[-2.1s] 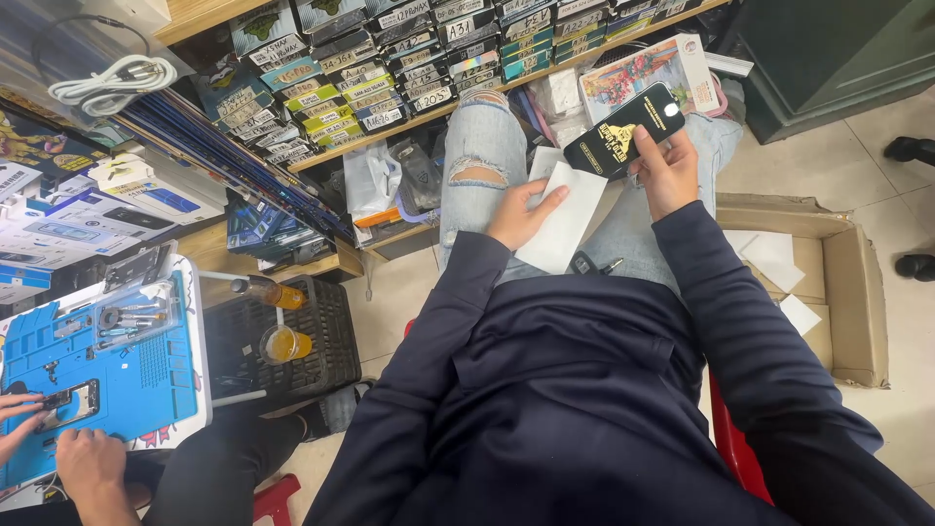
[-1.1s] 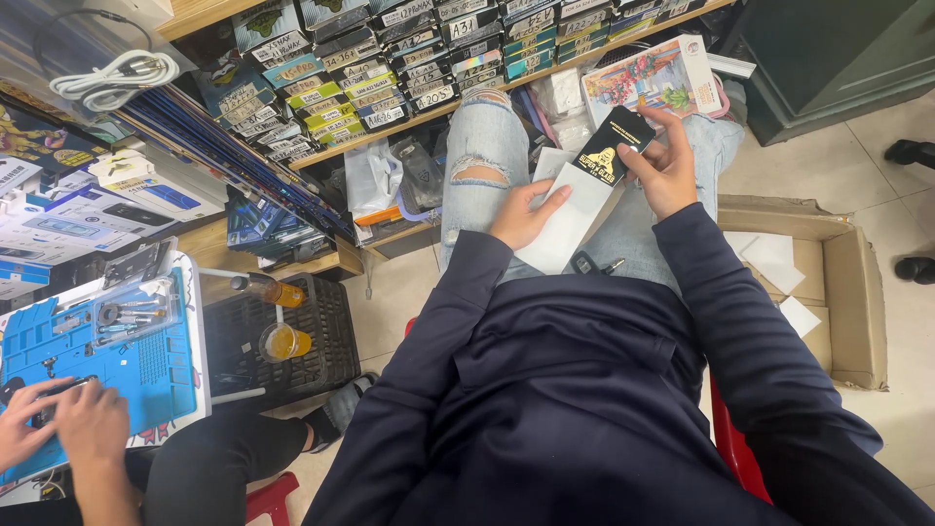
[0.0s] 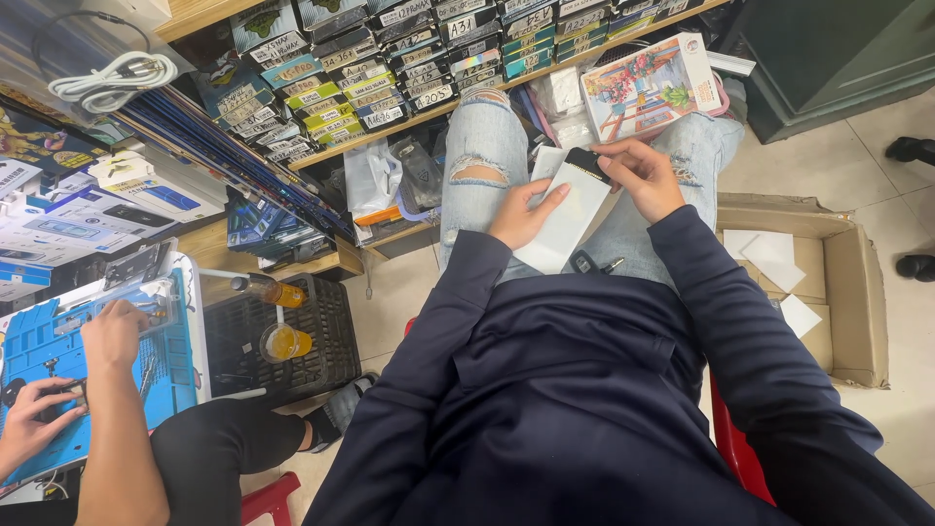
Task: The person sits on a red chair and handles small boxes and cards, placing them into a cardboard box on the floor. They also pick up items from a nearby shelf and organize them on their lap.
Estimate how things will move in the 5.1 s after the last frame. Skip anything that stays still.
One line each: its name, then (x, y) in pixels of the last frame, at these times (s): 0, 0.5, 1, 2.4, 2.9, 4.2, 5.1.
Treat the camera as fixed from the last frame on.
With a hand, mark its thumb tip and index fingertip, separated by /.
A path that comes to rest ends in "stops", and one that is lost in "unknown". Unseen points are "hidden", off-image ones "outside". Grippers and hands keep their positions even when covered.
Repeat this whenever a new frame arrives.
white paper sleeve: (562, 218) (563, 217) (561, 218) (773, 306) (746, 332) hidden hidden
white paper sleeve: hidden hidden hidden (559, 198) (560, 201) (575, 210) (578, 204)
left hand: (572, 184)/(574, 192) (573, 184)/(576, 191) (573, 184)/(576, 194) (568, 185)/(575, 195) (570, 189)/(577, 191) (583, 209)/(573, 174) (579, 203)/(572, 207)
right hand: (600, 162)/(596, 148) (590, 165)/(585, 163) (588, 171)/(584, 175) (769, 326)/(769, 309) (741, 340)/(746, 350) (605, 162)/(597, 171) (612, 163)/(611, 165)

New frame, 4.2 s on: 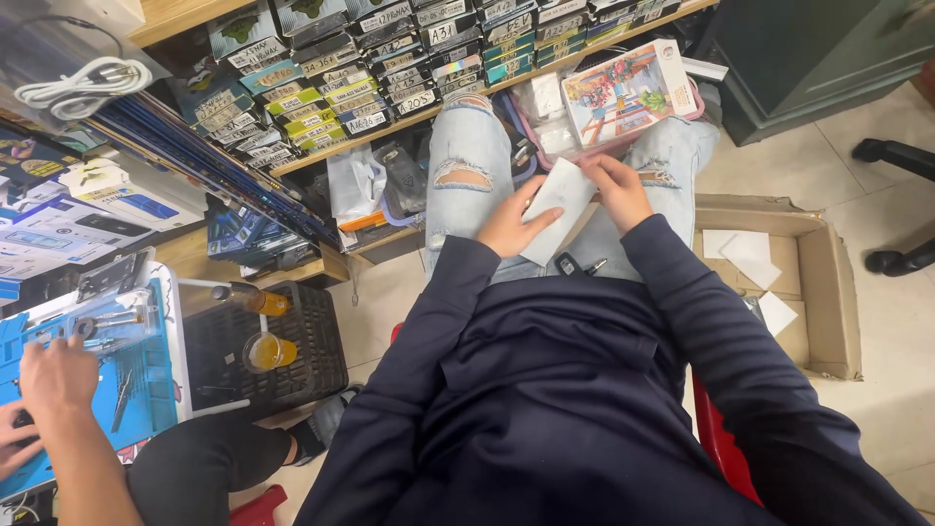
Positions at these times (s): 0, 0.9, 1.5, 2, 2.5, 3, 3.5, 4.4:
black screen protector with gold print: hidden hidden hidden hidden (604, 154) (636, 134) (602, 158) (575, 160)
left hand: (565, 209)/(555, 175) (561, 203)/(554, 208) (562, 204)/(554, 210) (563, 202)/(554, 208) (561, 201)/(550, 211) (557, 197)/(551, 203) stops
right hand: (586, 163)/(578, 172) (592, 163)/(591, 165) (588, 165)/(589, 168) (582, 174)/(584, 183) (608, 137)/(599, 151) (654, 119)/(648, 136) (622, 143)/(625, 163) (589, 167)/(593, 125)

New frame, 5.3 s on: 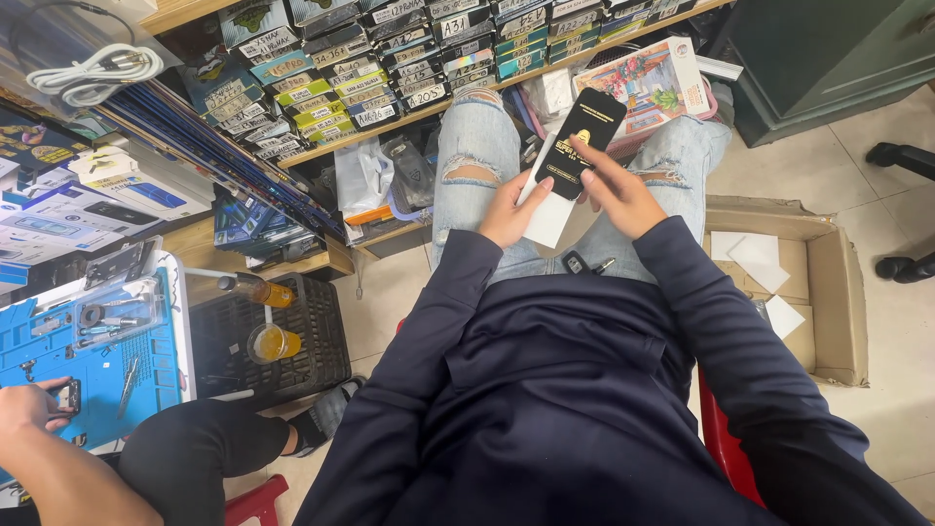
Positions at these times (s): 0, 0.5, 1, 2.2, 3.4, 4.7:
black screen protector with gold print: (580, 143) (590, 156) (581, 145) (592, 158) (587, 155) (584, 148)
right hand: (586, 172)/(572, 141) (629, 143)/(631, 106) (566, 189)/(553, 149) (592, 164)/(588, 123) (622, 149)/(626, 109) (613, 154)/(623, 110)

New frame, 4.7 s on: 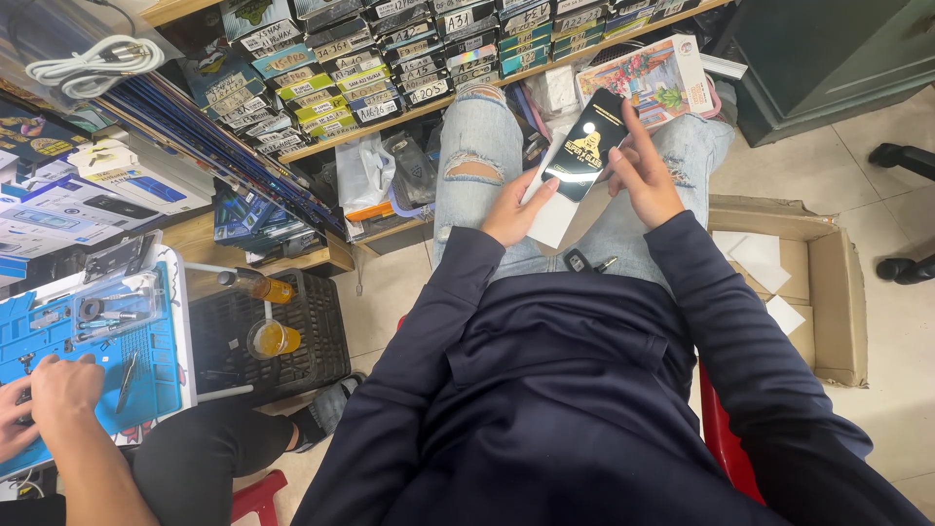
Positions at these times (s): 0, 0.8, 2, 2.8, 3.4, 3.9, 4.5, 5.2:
black screen protector with gold print: (587, 146) (574, 126) (588, 143) (599, 158) (587, 143) (597, 149) (604, 154) (638, 128)
left hand: (560, 179)/(564, 175) (547, 169)/(553, 171) (556, 179)/(563, 179) (571, 190)/(571, 201) (557, 179)/(564, 178) (567, 188)/(571, 185) (554, 178)/(558, 172) (563, 187)/(564, 187)
right hand: (617, 152)/(628, 108) (574, 203)/(554, 181) (572, 209)/(554, 174) (594, 166)/(605, 114) (576, 190)/(562, 164) (601, 158)/(604, 136) (603, 149)/(603, 141) (640, 130)/(645, 122)

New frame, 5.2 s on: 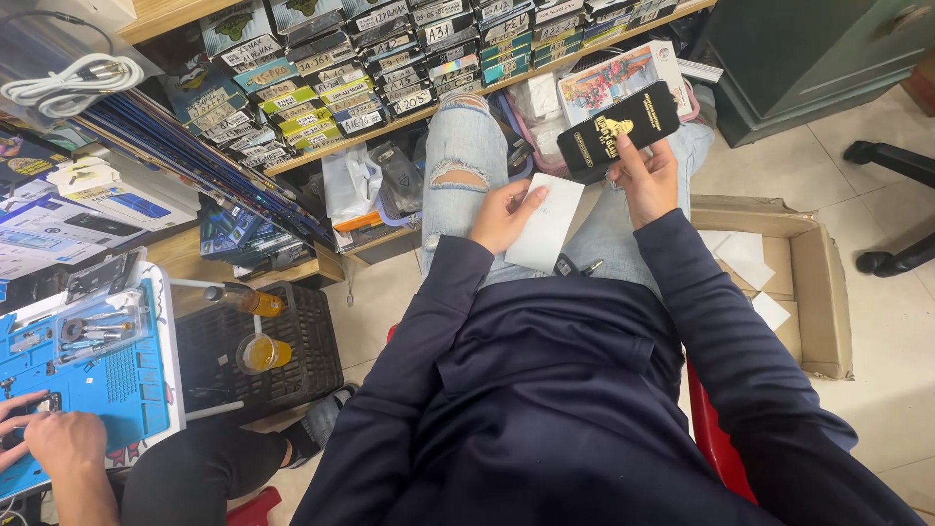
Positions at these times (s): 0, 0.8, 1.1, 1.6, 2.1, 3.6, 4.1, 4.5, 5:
black screen protector with gold print: (618, 131) (599, 144) (593, 151) (582, 157) (586, 150) (560, 157) hidden hidden hidden
white paper sleeve: (545, 222) (542, 223) (543, 222) (543, 223) (548, 219) (540, 212) (538, 210) (548, 202) (645, 135)
left hand: (547, 191)/(548, 192) (543, 187)/(546, 190) (544, 190)/(545, 196) (549, 187)/(549, 199) (559, 196)/(555, 204) (550, 191)/(550, 192) (547, 189)/(547, 194) (550, 180)/(552, 181) (637, 128)/(641, 130)
right hand: (620, 134)/(624, 126) (602, 153)/(605, 142) (589, 161)/(592, 150) (574, 173)/(577, 166) (582, 163)/(598, 126) (561, 194)/(564, 146) (555, 199)/(550, 166) (557, 187)/(558, 179) (654, 116)/(652, 114)

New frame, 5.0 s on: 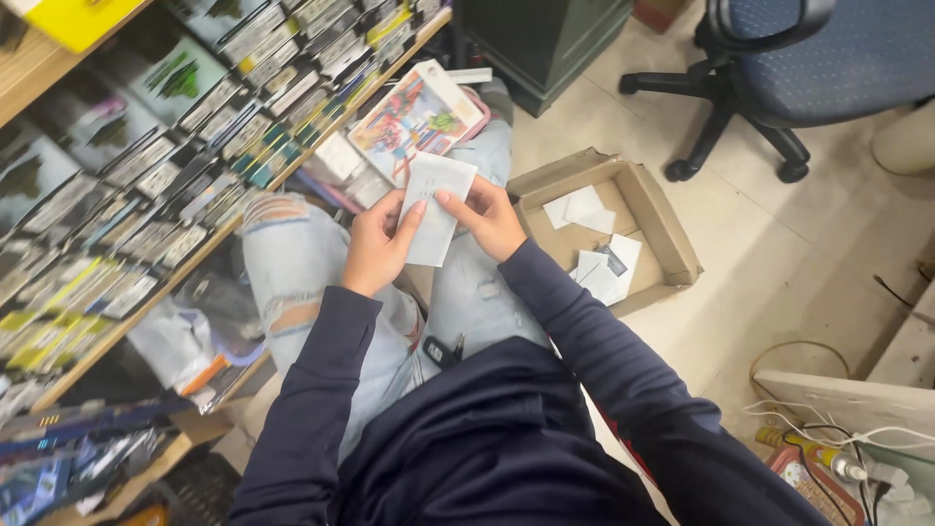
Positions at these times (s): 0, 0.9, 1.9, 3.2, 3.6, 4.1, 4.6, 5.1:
white paper sleeve: (434, 209) (604, 280) (589, 278) hidden hidden hidden hidden hidden
stack of white paper sleeves: (596, 275) (596, 275) (585, 272) (596, 192) (537, 173) (525, 133) (512, 113) (519, 103)
small dark screen protector box: (614, 262) (614, 262) (614, 262) (614, 262) (614, 262) (614, 262) (594, 276) (596, 250)
left hand: (422, 206)/(429, 202) (401, 332)/(412, 297) (408, 301)/(412, 276) (417, 210)/(426, 205) (568, 157)/(554, 104) (555, 167)/(527, 121) (502, 118)/(505, 117) (516, 112)/(517, 108)
right hand: (430, 192)/(429, 186) (615, 268)/(615, 275) (577, 265)/(610, 287) (602, 188)/(607, 188) (553, 199)/(539, 197) (561, 169)/(525, 174) (597, 295)/(575, 264) (572, 265)/(597, 231)

